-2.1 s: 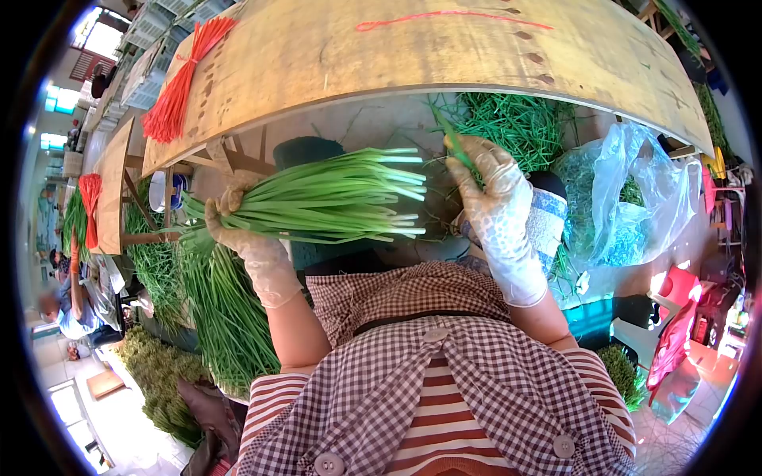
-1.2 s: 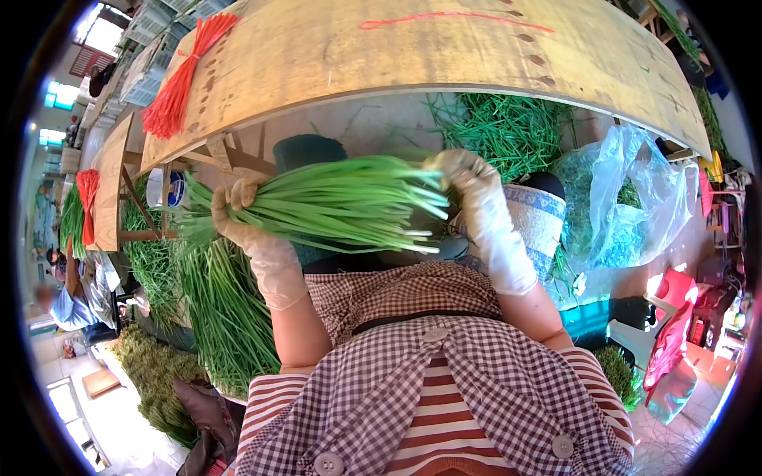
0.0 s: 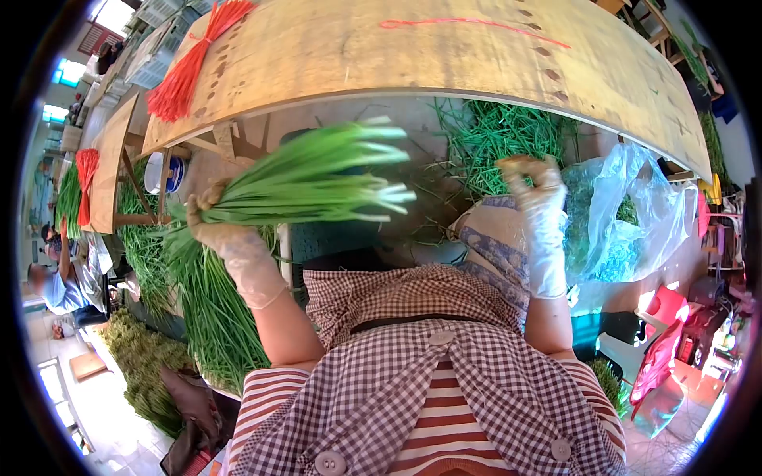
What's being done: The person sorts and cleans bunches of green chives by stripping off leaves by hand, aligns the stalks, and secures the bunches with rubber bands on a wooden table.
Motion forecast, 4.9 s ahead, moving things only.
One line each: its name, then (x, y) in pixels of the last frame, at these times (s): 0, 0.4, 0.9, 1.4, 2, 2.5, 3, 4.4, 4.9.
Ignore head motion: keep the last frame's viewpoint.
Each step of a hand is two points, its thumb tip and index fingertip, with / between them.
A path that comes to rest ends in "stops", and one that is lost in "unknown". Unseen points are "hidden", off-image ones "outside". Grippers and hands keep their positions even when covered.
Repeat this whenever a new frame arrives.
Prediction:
bunch of green chives: (292, 184) (307, 190) (307, 187) (310, 188) (305, 182) (312, 184) (288, 212) (271, 227) (274, 222)
left hand: (196, 197)/(206, 209) (204, 193)/(217, 205) (211, 189)/(222, 200) (219, 180)/(230, 194) (206, 187)/(221, 202) (207, 190)/(219, 207) (172, 212)/(191, 228) (151, 238)/(167, 246) (145, 184)/(162, 189)
right hand: (501, 171)/(503, 164) (429, 166)/(435, 134) (505, 152)/(504, 140) (418, 188)/(404, 171) (409, 203)/(406, 167) (461, 165)/(463, 147) (480, 193)/(476, 182) (495, 198)/(482, 200) (411, 292)/(351, 189)

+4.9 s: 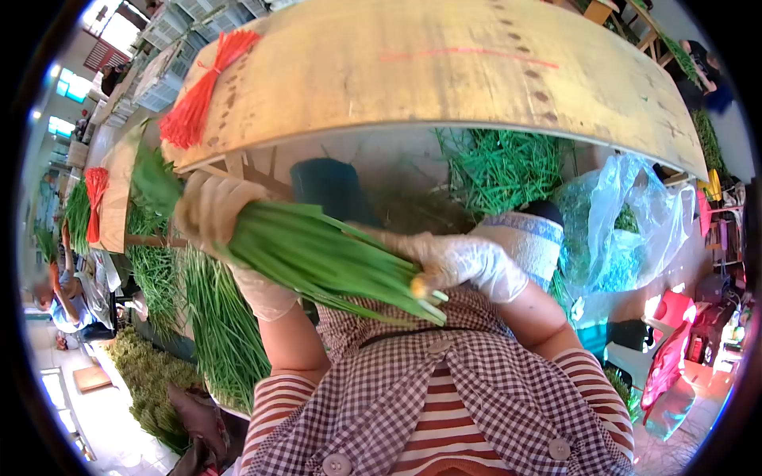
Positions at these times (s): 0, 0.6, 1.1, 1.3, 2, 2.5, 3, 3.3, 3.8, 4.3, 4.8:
bunch of green chives: (292, 248) (310, 87) (308, 107) (299, 111) (308, 110) (310, 106) (299, 105) (302, 105) (280, 110) (330, 7) outside
left hand: (173, 210)/(188, 215) (262, 129)/(272, 127) (322, 161)/(323, 147) (321, 159)/(318, 149) (324, 158)/(325, 153) (350, 145)/(357, 141) (341, 141)/(345, 135) (324, 139)/(330, 134) (332, 151)/(339, 142) (332, 77)/(334, 62) (425, 81)/(408, 44)
right hand: (413, 307)/(358, 217) (345, 132)/(339, 142) (387, 129)/(400, 102) (352, 165)/(358, 150) (351, 176)/(366, 165) (390, 129)/(409, 115) (355, 157)/(360, 147) (408, 249)/(414, 238) (346, 173)/(346, 151) (303, 104)/(308, 56) outside

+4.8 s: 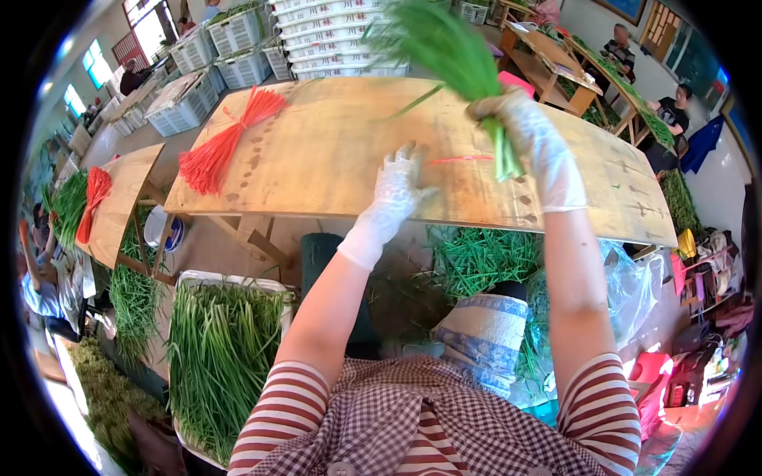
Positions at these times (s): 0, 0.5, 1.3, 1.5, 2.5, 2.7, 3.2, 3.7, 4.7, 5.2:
bunch of green chives: (467, 74) (528, 153) (584, 104) (524, 148) (526, 155) stops
single red tie band: (479, 158) (554, 161) (547, 179) (546, 182) (539, 186) stops
left hand: (433, 185)/(424, 150) (511, 190)/(511, 182) (504, 189)/(515, 186) (510, 187)/(518, 184) (483, 130)/(485, 120) (487, 109)/(487, 104) (495, 121)/(498, 114) (494, 109)/(494, 106) (497, 120)/(501, 117) (496, 122)/(493, 118)
right hand: (469, 113)/(472, 94) (538, 187)/(539, 175) (569, 144)/(581, 127) (528, 196)/(547, 175) (528, 193)/(556, 174) stops

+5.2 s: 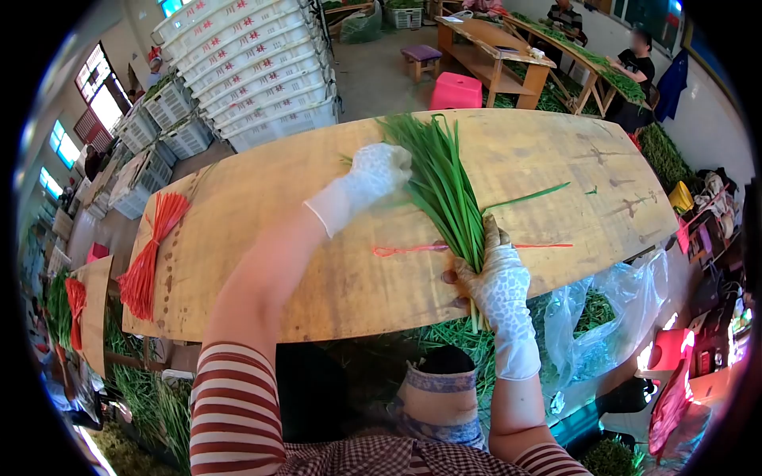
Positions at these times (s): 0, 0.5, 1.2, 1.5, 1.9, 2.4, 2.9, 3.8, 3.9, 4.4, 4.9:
bunch of green chives: (450, 200) (445, 197) (449, 205) (438, 226) (429, 223) (422, 231) stops
bunch of green chives: hidden hidden hidden hidden hidden hidden (236, 456) (244, 466) (245, 463) (232, 464) (137, 436)
left hand: (399, 168)/(396, 162) (378, 109)/(374, 109) (370, 139)/(365, 122) (429, 297)/(422, 277) (325, 404)/(289, 371) (206, 439)/(188, 430) (202, 450)/(190, 443) (225, 427)/(212, 423) (217, 429)/(208, 425) (202, 445)/(194, 437) (220, 467)/(218, 462)
right hand: (458, 265)/(494, 219) (458, 265)/(494, 219) (459, 266)/(495, 218) (452, 272)/(463, 254) (458, 247)/(482, 209) (223, 461)/(211, 430) (204, 426)/(209, 419) (217, 424)/(221, 418) (218, 422)/(222, 414) (204, 436)/(206, 424) (118, 423)/(116, 411)

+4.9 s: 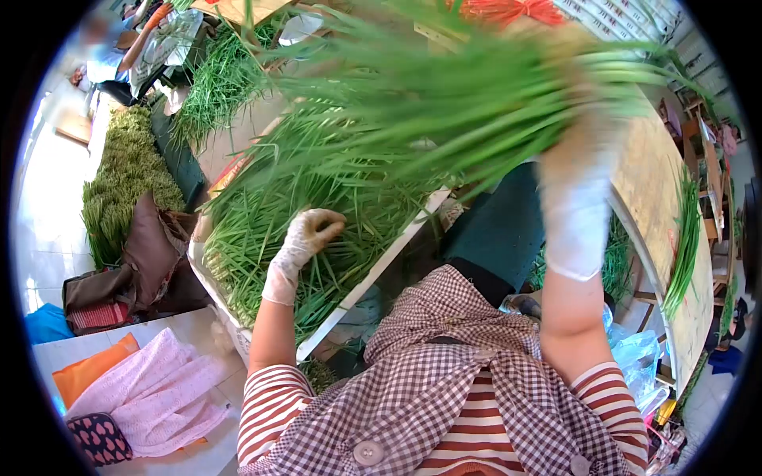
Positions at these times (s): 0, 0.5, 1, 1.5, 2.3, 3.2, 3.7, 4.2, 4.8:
bunch of green chives: (476, 101) hidden (658, 183) (686, 193) (715, 112) (666, 256) (593, 271) (621, 281) (596, 282)
left hand: (339, 227)/(339, 218) (325, 155)/(317, 138) (572, 245)/(572, 255) (707, 167)/(693, 151) unknown

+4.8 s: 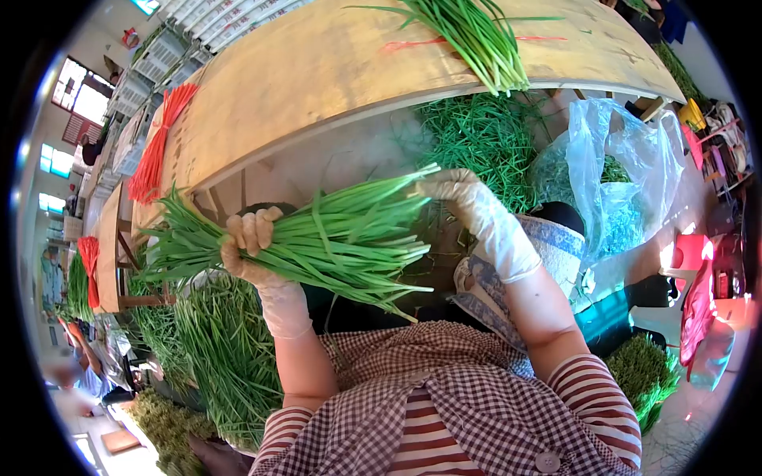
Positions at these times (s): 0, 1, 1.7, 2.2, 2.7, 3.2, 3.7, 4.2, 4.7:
bunch of green chives: (312, 240) (318, 246) (318, 242) (300, 246) (298, 252) (303, 243) (288, 243) (288, 244) (284, 250)
left hand: (231, 239)/(241, 248) (227, 227)/(239, 240) (228, 230)/(239, 244) (199, 246)/(213, 258) (194, 257)/(208, 261) (208, 240)/(223, 250) (192, 245)/(206, 253) (189, 255)/(203, 262) (182, 265)/(196, 271)
right hand: (419, 188)/(412, 190) (410, 200)/(407, 194) (398, 210)/(393, 189) (457, 155)/(458, 145) (450, 152)/(443, 145) (386, 224)/(381, 205) (438, 176)/(441, 169) (433, 177)/(426, 171) (427, 174)/(426, 166)

